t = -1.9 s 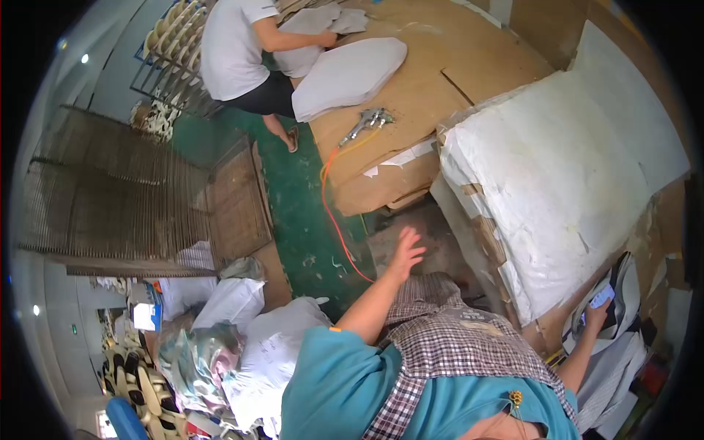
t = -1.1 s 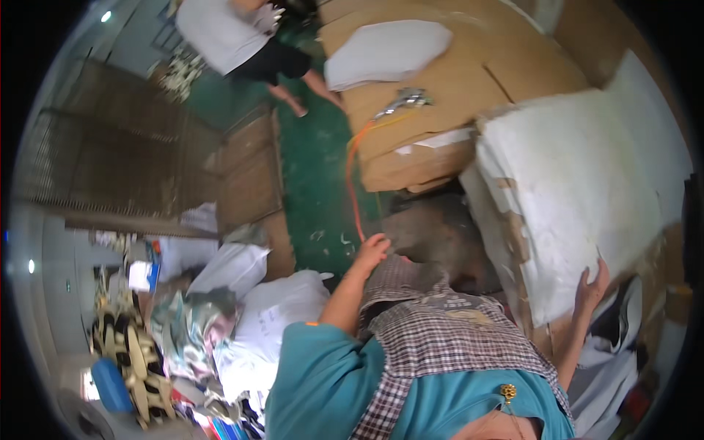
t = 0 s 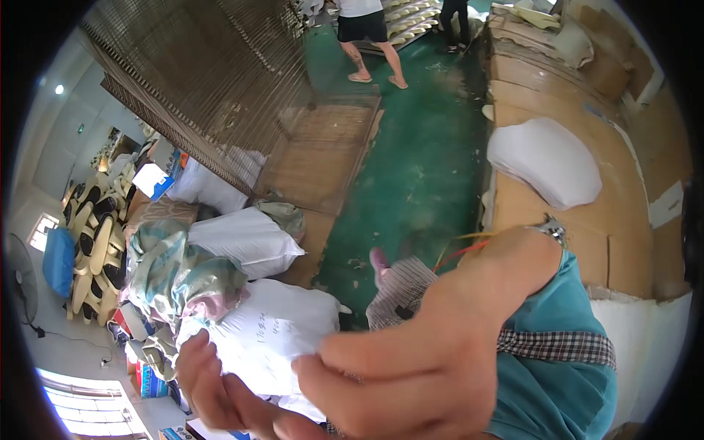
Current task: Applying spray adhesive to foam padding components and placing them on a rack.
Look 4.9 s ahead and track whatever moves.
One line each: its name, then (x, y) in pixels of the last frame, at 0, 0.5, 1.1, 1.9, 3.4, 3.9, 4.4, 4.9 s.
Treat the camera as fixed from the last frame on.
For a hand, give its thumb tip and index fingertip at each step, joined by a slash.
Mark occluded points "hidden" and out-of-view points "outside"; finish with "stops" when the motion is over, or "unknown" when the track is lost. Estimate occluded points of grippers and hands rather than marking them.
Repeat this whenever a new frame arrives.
metal wire drying rack: (225, 88) (225, 88) (225, 88) (225, 88) (279, 82) (315, 60) (337, 18) (299, 29)
left hand: (241, 372)/(224, 368) (295, 201)/(297, 201) (326, 110)/(330, 113) (316, 56)/(321, 67) (322, 47)/(323, 49) (390, 33)/(388, 39) (410, 47)/(411, 47) (318, 62)/(318, 65)
right hand: (361, 433)/(334, 432) (453, 133)/(449, 127) (446, 114)/(446, 113) (405, 24)/(404, 24) (274, 37)/(271, 41) (325, 21)/(322, 25) (373, 2)/(376, 6) (301, 44)/(300, 47)

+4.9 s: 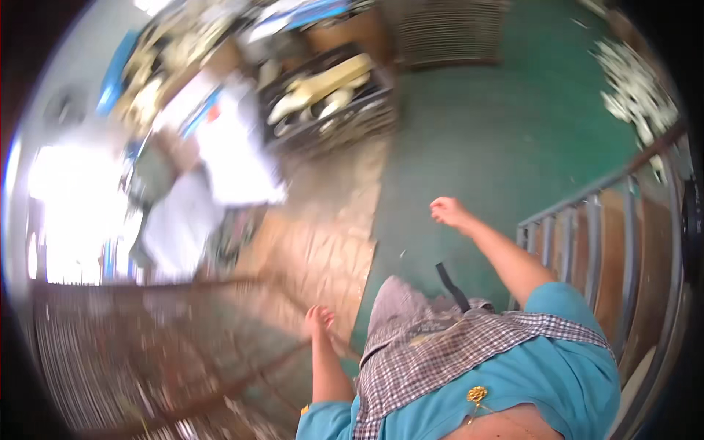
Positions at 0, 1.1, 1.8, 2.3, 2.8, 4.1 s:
left hand: (319, 307)/(319, 304) (411, 74)/(411, 79) (557, 26)/(556, 28) unknown
right hand: (432, 209)/(429, 208) (538, 75)/(537, 76) (598, 133)/(600, 135) (599, 23)/(599, 23) (583, 8)/(583, 9) outside

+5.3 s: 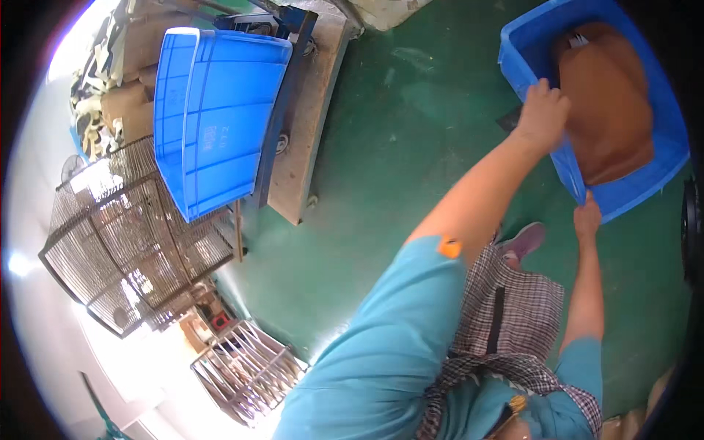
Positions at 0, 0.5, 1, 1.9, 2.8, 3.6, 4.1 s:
blue plastic bin with brown sheets: (594, 108) (550, 188) (473, 253) (339, 302) (290, 304) (263, 300) (247, 291)
left hand: (554, 122)/(559, 107) (501, 206)/(505, 197) (410, 258)/(419, 252) (320, 296)/(324, 294) (277, 303)/(280, 300) (249, 292)/(253, 292) (233, 280)/(236, 281)
right hand: (585, 204)/(588, 190) (549, 269)/(552, 259) (454, 308)/(460, 301) (356, 328)/(361, 324) (313, 325)/(316, 323) (266, 312)/(269, 311) (244, 296)/(246, 296)

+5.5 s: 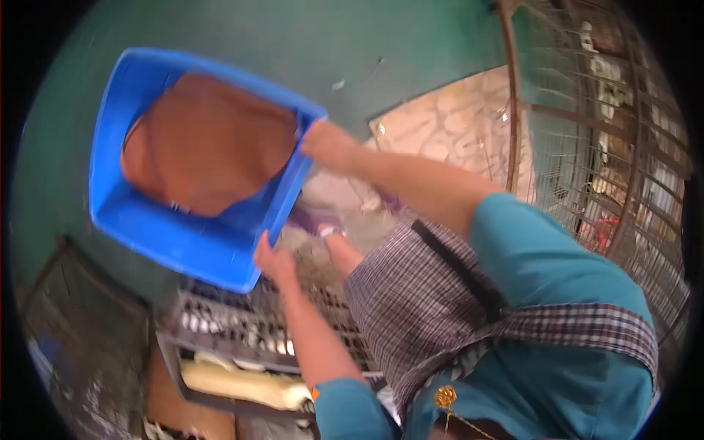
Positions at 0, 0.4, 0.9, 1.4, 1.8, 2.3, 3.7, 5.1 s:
metal wire drying rack: (588, 154) (588, 154) (588, 154) (588, 154) (588, 154) (588, 154) hidden (527, 96)
blue plastic bin with brown sheets: (204, 165) (269, 196) (301, 229) (358, 256) (392, 271) (427, 270) (614, 323) (452, 254)
left hand: (275, 252)/(266, 234) (353, 257)/(337, 244) (338, 276)/(333, 265) (402, 291)/(396, 283) (423, 297)/(418, 290) (475, 292)/(465, 288) (635, 280)/(635, 268) (493, 286)/(482, 289)
right hand: (312, 157)/(308, 155) (381, 174)/(377, 171) (383, 203)/(379, 201) (434, 230)/(429, 230) (455, 240)/(452, 240) (496, 256)/(490, 254) (671, 219)/(674, 216) (606, 226)/(606, 207)

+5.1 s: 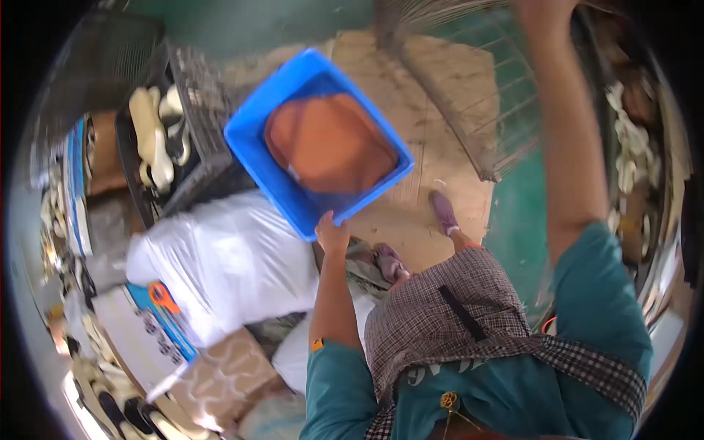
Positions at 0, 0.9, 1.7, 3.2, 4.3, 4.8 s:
metal wire drying rack: (484, 66) (492, 86) stops
blue plastic bin with brown sheets: (320, 145) (375, 199) (443, 237) (512, 307) (519, 264) (519, 264)
left hand: (335, 227)/(322, 218) (404, 229)/(404, 228) (505, 261)/(501, 265) (513, 314)/(507, 315) (663, 250)/(665, 248) (668, 237)/(669, 231)
right hand: (421, 12)/outside (435, 187)/(427, 187) (507, 208)/(503, 207) (558, 288)/(555, 284) (674, 231)/(673, 228) (669, 205)/(670, 200)

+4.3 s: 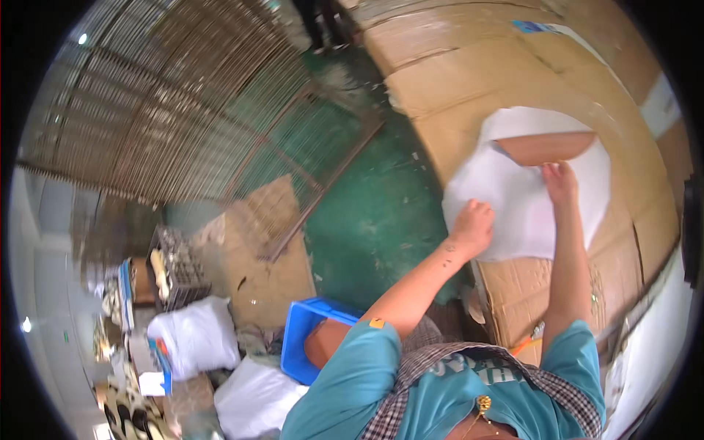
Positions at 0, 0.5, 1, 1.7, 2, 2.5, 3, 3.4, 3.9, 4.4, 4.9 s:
metal wire drying rack: (192, 115) (192, 115) (192, 115) (253, 179) (246, 190) (216, 179) (186, 169) (197, 158) (193, 140) (171, 167) (190, 140)
white foam-backed brown sheet: (526, 189) (520, 186) (541, 173) stops
left hand: (488, 227)/(490, 220) (450, 204)/(454, 192) (297, 224)/(292, 224) (296, 233)/(294, 234) (279, 226)/(278, 229) (275, 253)/(275, 255) (223, 252)/(213, 251) (216, 264)/(223, 270) (185, 231)/(181, 245) (180, 224)/(176, 232) (176, 217)/(173, 229)
right hand: (558, 158)/(553, 157) (500, 140)/(500, 130) (340, 160)/(333, 152) (338, 178)/(337, 174) (325, 169)/(324, 162) (332, 195)/(334, 190) (303, 181)/(297, 169) (333, 166)/(342, 174) (256, 114)/(272, 115) (250, 99)/(265, 99) (250, 117)/(271, 118)

